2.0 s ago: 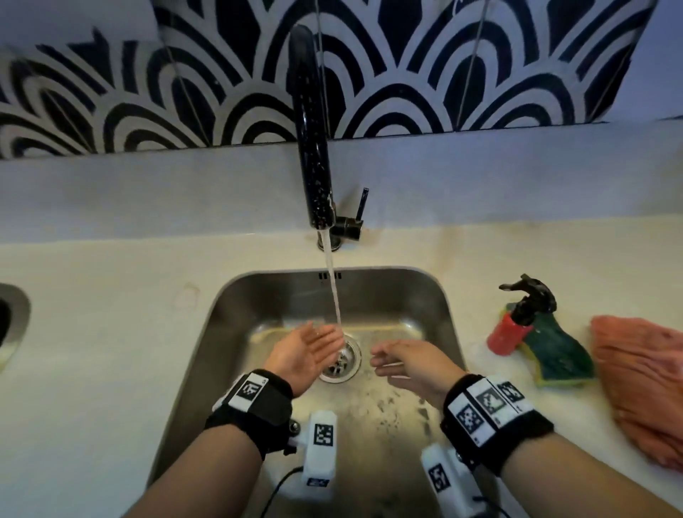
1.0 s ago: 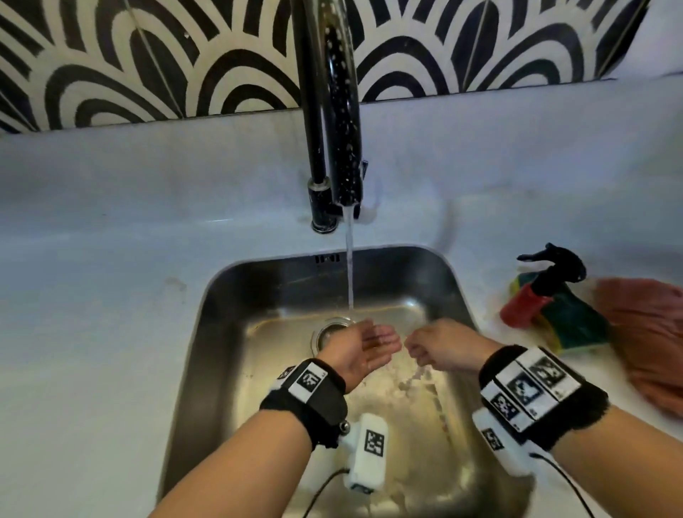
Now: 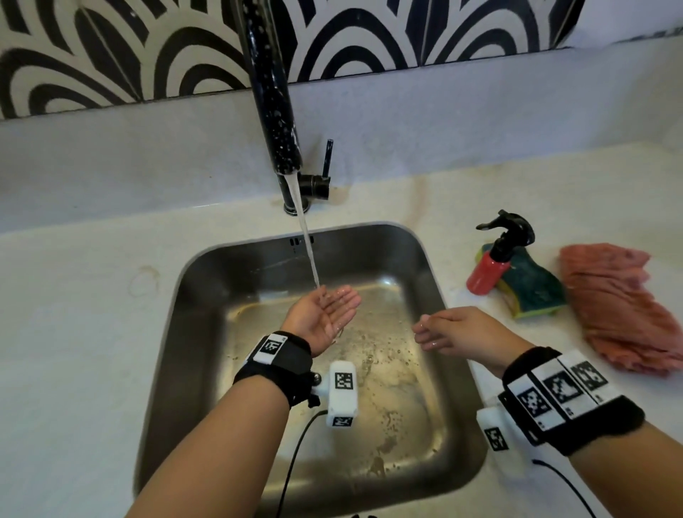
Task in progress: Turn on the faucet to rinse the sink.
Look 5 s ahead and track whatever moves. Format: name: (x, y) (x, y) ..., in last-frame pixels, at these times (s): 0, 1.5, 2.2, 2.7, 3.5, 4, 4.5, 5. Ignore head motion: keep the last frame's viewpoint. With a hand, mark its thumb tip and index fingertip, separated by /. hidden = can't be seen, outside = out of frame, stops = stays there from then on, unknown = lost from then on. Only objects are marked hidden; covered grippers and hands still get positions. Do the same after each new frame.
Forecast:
left hand: (325, 287)/(352, 290) (262, 298)/(284, 307) (292, 301)/(311, 314) (328, 292)/(348, 307) (318, 348)/(320, 384) (292, 329)/(296, 344) (214, 298)/(221, 288) (186, 320)/(190, 301)
right hand: (423, 316)/(414, 328) (310, 281)/(296, 299) (309, 403)/(323, 408) (415, 334)/(418, 335) (434, 324)/(435, 326) (414, 308)/(417, 309) (307, 280)/(292, 298) (228, 404)/(225, 429)

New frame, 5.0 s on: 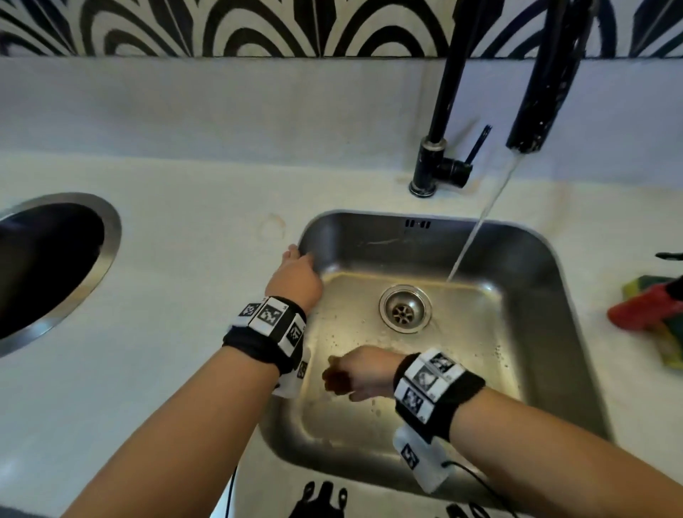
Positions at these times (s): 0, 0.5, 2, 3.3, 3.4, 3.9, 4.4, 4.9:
left hand: (306, 273)/(308, 257) (309, 272)/(314, 256) (310, 270)/(313, 257) (304, 264)/(312, 254) (305, 262)/(313, 258) (305, 262)/(312, 250) (403, 258)/(428, 268) (420, 273)/(437, 285)
right hand: (331, 360)/(325, 382) (432, 285)/(413, 297) (440, 282)/(419, 290) (404, 275)/(384, 279) (386, 247)/(370, 253) (429, 284)/(406, 282) (464, 274)/(448, 273) (470, 276)/(449, 280)

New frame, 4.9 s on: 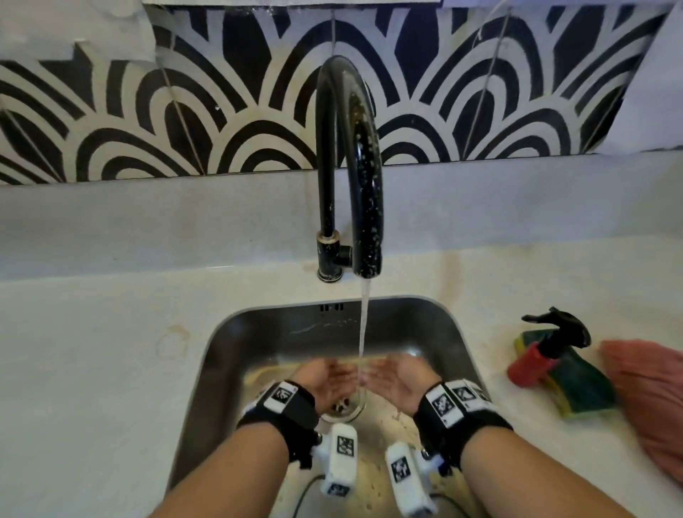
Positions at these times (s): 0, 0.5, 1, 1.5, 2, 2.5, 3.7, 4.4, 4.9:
left hand: (339, 361)/(356, 372) (308, 327)/(312, 332) (239, 366)/(242, 346) (217, 367)/(223, 346) (211, 365)/(221, 349) (208, 373)/(218, 352) (205, 386)/(215, 364) (186, 426)/(193, 411) (182, 424)/(192, 406)
right hand: (386, 356)/(367, 364) (371, 342)/(359, 350) (365, 368)/(345, 374) (306, 342)/(291, 351) (323, 367)/(313, 367) (344, 357)/(324, 361) (303, 401)/(286, 425) (347, 368)/(336, 387) (280, 470)/(277, 513)

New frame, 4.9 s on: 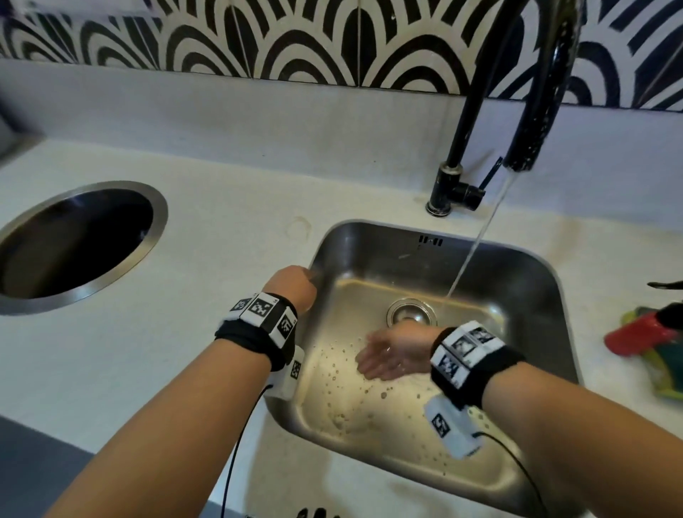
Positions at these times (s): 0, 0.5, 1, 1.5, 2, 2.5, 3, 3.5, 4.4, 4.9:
left hand: (301, 283)/(306, 277) (303, 281)/(308, 277) (308, 276)/(312, 273) (307, 275)/(312, 272) (309, 272)/(313, 270) stops
right hand: (367, 339)/(360, 365) (424, 307)/(412, 321) (434, 290)/(415, 304) (333, 303)/(320, 321) (451, 284)/(428, 290) (439, 287)/(417, 286) (340, 334)/(336, 351) (445, 301)/(425, 304) (357, 334)/(349, 347) (423, 299)/(407, 307)

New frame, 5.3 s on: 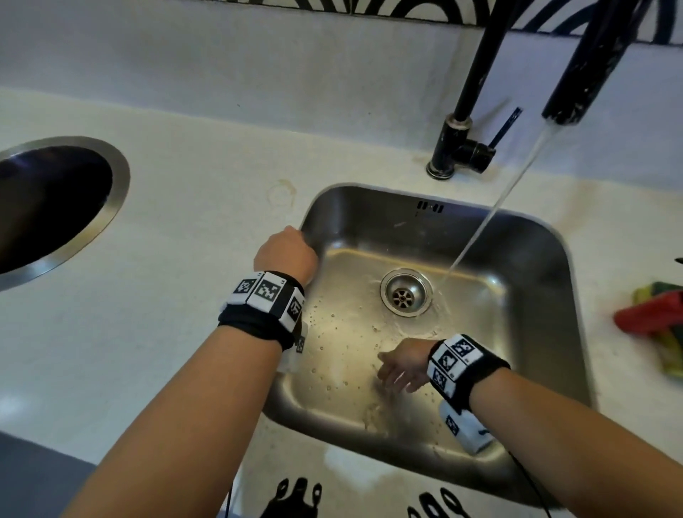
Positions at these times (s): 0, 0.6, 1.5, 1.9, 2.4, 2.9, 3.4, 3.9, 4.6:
left hand: (297, 244)/(295, 240) (296, 244)/(295, 238) (443, 259)/(460, 277) (457, 271)/(476, 291) (459, 324)/(462, 345) (467, 288)/(482, 313) (468, 300)/(478, 328) (452, 276)/(472, 295) (484, 390)/(478, 409)
right hand: (380, 355)/(380, 380) (432, 273)/(416, 281) (560, 308)/(562, 309) (565, 329)/(563, 326) (573, 328)/(569, 329) (571, 330)/(571, 328) stops

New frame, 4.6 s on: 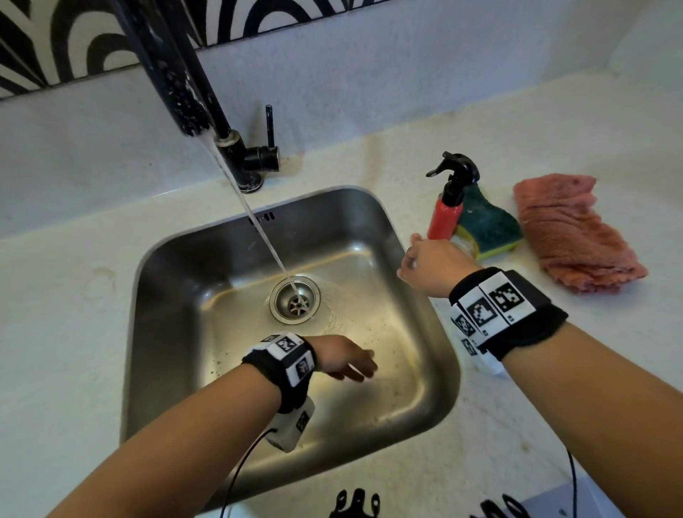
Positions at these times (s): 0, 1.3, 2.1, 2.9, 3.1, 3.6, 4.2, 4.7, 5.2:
left hand: (374, 351)/(380, 370) (299, 277)/(320, 279) (400, 378)/(400, 401) (282, 276)/(307, 277) (291, 278)/(314, 281) (276, 335)/(280, 355) (269, 280)/(277, 290) (283, 280)/(298, 286) (264, 309)/(263, 302)
right hand: (399, 265)/(407, 261) (397, 263)/(403, 258) (397, 267)/(404, 261) (397, 267)/(403, 265) (393, 272)/(396, 270) (394, 273)/(398, 274) (257, 277)/(263, 289) (273, 267)/(269, 294) (295, 317)/(300, 310)

